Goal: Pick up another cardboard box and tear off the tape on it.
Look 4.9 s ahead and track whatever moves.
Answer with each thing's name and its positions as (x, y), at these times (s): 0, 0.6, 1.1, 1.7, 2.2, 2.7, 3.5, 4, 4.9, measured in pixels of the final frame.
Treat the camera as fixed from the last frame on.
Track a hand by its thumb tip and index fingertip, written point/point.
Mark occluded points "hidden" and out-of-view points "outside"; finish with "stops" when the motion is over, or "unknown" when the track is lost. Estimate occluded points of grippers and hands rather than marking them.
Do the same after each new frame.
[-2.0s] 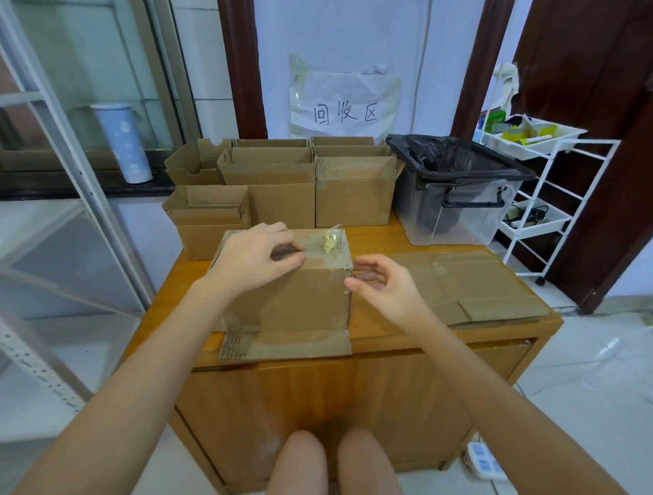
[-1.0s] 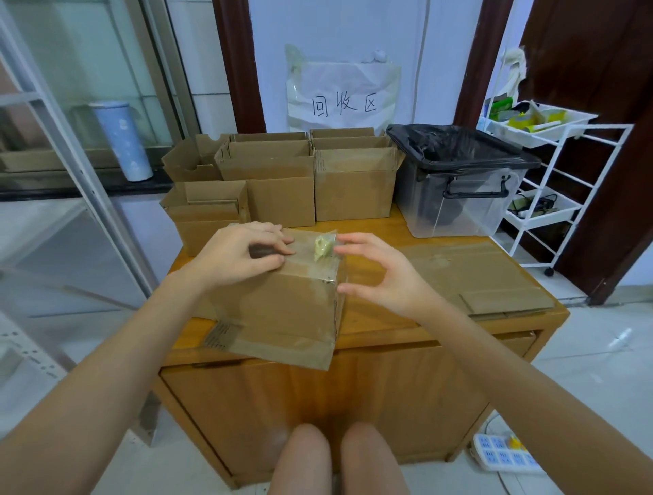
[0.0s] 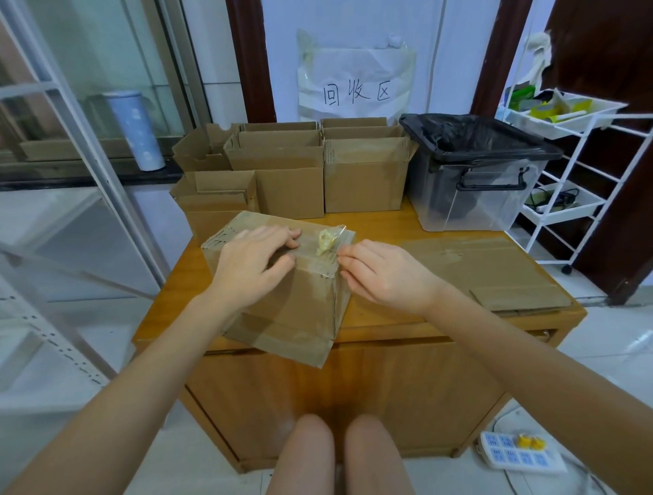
brown cardboard box: (281, 284) (281, 284) (282, 284) (285, 283) (285, 281) (286, 282) (287, 281) (291, 277) (293, 278)
crumpled clear yellowish tape: (328, 241) (328, 242) (330, 240) (331, 242) (332, 240) (333, 241) (334, 240) (343, 235) (345, 233)
left hand: (293, 249)/(296, 247) (292, 249)/(297, 248) (295, 246)/(300, 245) (298, 244)/(309, 239) (296, 244)/(306, 244) (298, 242)/(306, 243) (299, 244)/(308, 246) (310, 241)/(310, 246) (312, 240)/(310, 247)
right hand: (341, 264)/(340, 257) (341, 277)/(341, 254) (353, 263)/(345, 257) (349, 262)/(351, 245) (360, 253)/(352, 244) (360, 242)/(362, 241) (353, 237)/(356, 245) (353, 249)/(363, 257) (361, 259)/(361, 249)

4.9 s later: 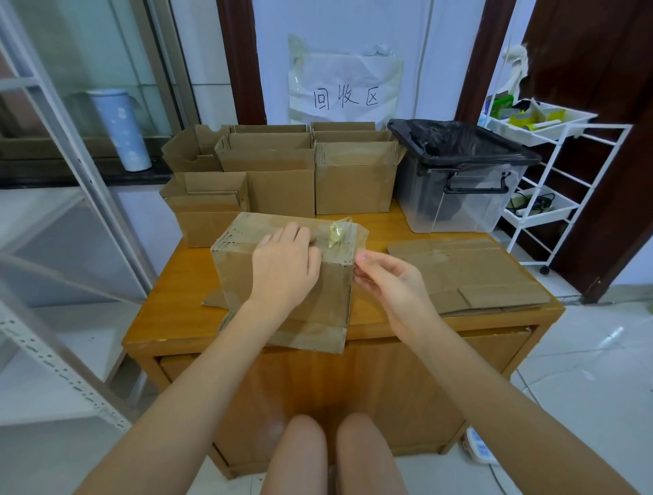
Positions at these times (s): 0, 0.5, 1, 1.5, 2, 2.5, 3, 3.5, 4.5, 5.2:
left hand: (307, 241)/(305, 247) (307, 240)/(303, 247) (309, 238)/(305, 246) (310, 238)/(306, 247) (311, 238)/(306, 248) (353, 240)/(312, 236) (354, 241)/(317, 230) (334, 238)/(318, 236) stops
right hand: (356, 258)/(354, 249) (356, 255)/(357, 257) (360, 252)/(362, 248) (364, 254)/(354, 251) (353, 258)/(356, 247) (345, 262)/(356, 229) (352, 266)/(355, 248) (343, 269)/(349, 262) (347, 259)/(350, 248) (345, 256)/(347, 255)

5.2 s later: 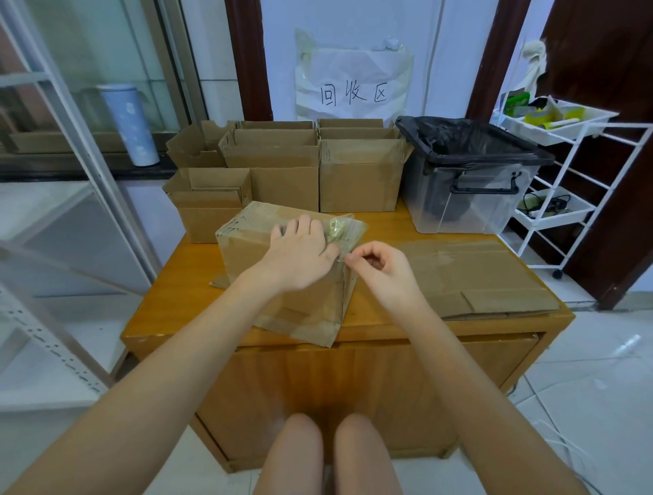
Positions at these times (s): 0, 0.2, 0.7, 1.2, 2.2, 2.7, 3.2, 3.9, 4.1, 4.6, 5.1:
crumpled clear yellowish tape: (338, 227) (336, 226) (337, 227) (339, 227) (336, 229) (338, 229) (345, 224) (337, 226) (339, 225) (368, 220) (386, 230)
left hand: (333, 237)/(317, 238) (332, 236)/(317, 235) (334, 237)/(318, 235) (335, 231)/(318, 235) (319, 233)/(319, 229) (317, 233)/(322, 229) (323, 234)/(324, 233) (324, 233)/(325, 231) (323, 233)/(323, 234) (321, 234)/(325, 233) (316, 239)/(326, 238)
right hand: (344, 256)/(345, 255) (338, 250)/(349, 256) (354, 245)/(354, 254) (355, 241)/(359, 251) (344, 281)/(347, 281) (356, 210)/(356, 212) (370, 198)/(375, 199) (334, 231)/(334, 243) (325, 234)/(340, 214) (368, 220)/(371, 225) (396, 216)/(403, 215)

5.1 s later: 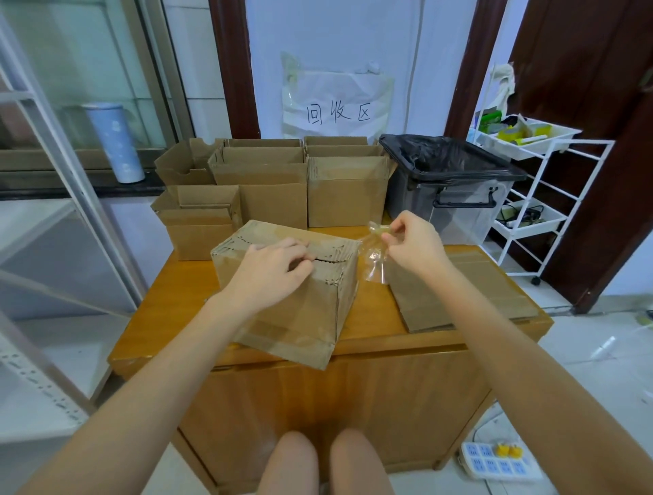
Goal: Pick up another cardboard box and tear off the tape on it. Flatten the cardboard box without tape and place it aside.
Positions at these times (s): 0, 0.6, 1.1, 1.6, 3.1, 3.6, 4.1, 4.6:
brown cardboard box: (287, 290) (287, 291) (287, 290) (288, 290) (288, 293) (297, 287) (319, 272) (317, 262)
crumpled clear yellowish tape: (374, 245) (369, 253) (370, 245) (374, 247) (369, 249) (388, 228) (411, 203) (454, 132)
left hand: (308, 255)/(317, 253) (309, 254)/(316, 253) (308, 253)/(317, 252) (307, 253)/(317, 253) (301, 256)/(313, 261) (337, 263)/(331, 246) (367, 244)/(339, 232) (361, 217)/(332, 221)
right hand: (384, 231)/(390, 230) (378, 229)/(362, 239) (372, 252)/(366, 239) (382, 265)/(362, 238) (376, 249)/(371, 235) (396, 228)/(392, 218) (418, 200)/(418, 195) (460, 132)/(468, 128)

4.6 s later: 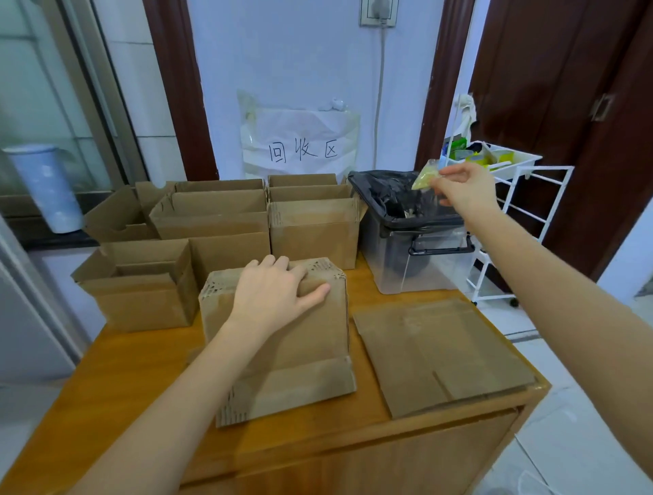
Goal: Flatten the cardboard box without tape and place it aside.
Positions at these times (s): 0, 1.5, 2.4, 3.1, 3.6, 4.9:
brown cardboard box: (278, 337) (268, 357) (258, 402) (258, 386) (253, 395) (265, 388)
left hand: (327, 281)/(296, 281) (323, 329)/(305, 290) (207, 341)/(175, 331) (213, 341)/(215, 321) (207, 373)/(209, 333) (217, 361)/(237, 361)
right hand: (432, 178)/(440, 173) (302, 270)/(297, 271) (282, 336)/(294, 305) (303, 273)/(307, 280) (316, 310)/(309, 284) (349, 299)/(343, 303)

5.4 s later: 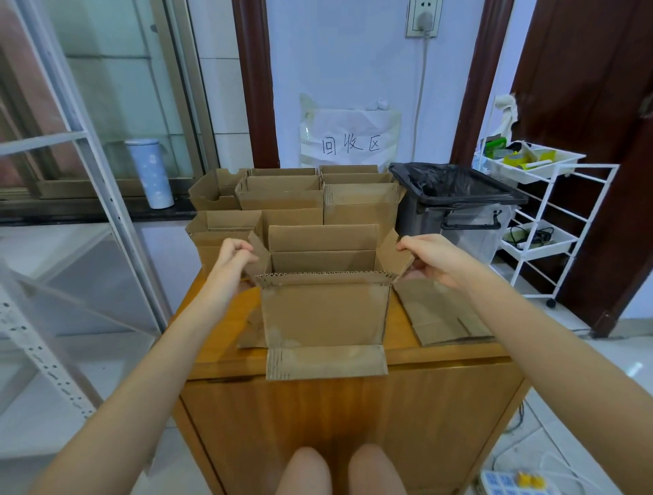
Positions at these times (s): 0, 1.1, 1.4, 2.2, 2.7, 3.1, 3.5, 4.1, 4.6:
brown cardboard box: (326, 303) (311, 281) (320, 301) (322, 307) (311, 318) (314, 333) (313, 332) (402, 296) (463, 302)
left hand: (255, 254)/(255, 245) (257, 254)/(253, 272) (279, 278)/(271, 297) (279, 295)/(279, 303) (263, 312)/(249, 280) (289, 330)/(285, 309) (277, 329)/(242, 323) (360, 292)/(333, 277) (431, 300)/(411, 292)
right hand: (395, 248)/(390, 252) (387, 256)/(372, 254) (384, 307)/(376, 297) (403, 337)/(381, 304) (347, 302)/(342, 281) (334, 332)/(332, 307) (347, 323)/(372, 310) (434, 286)/(456, 268) (498, 292)/(512, 283)

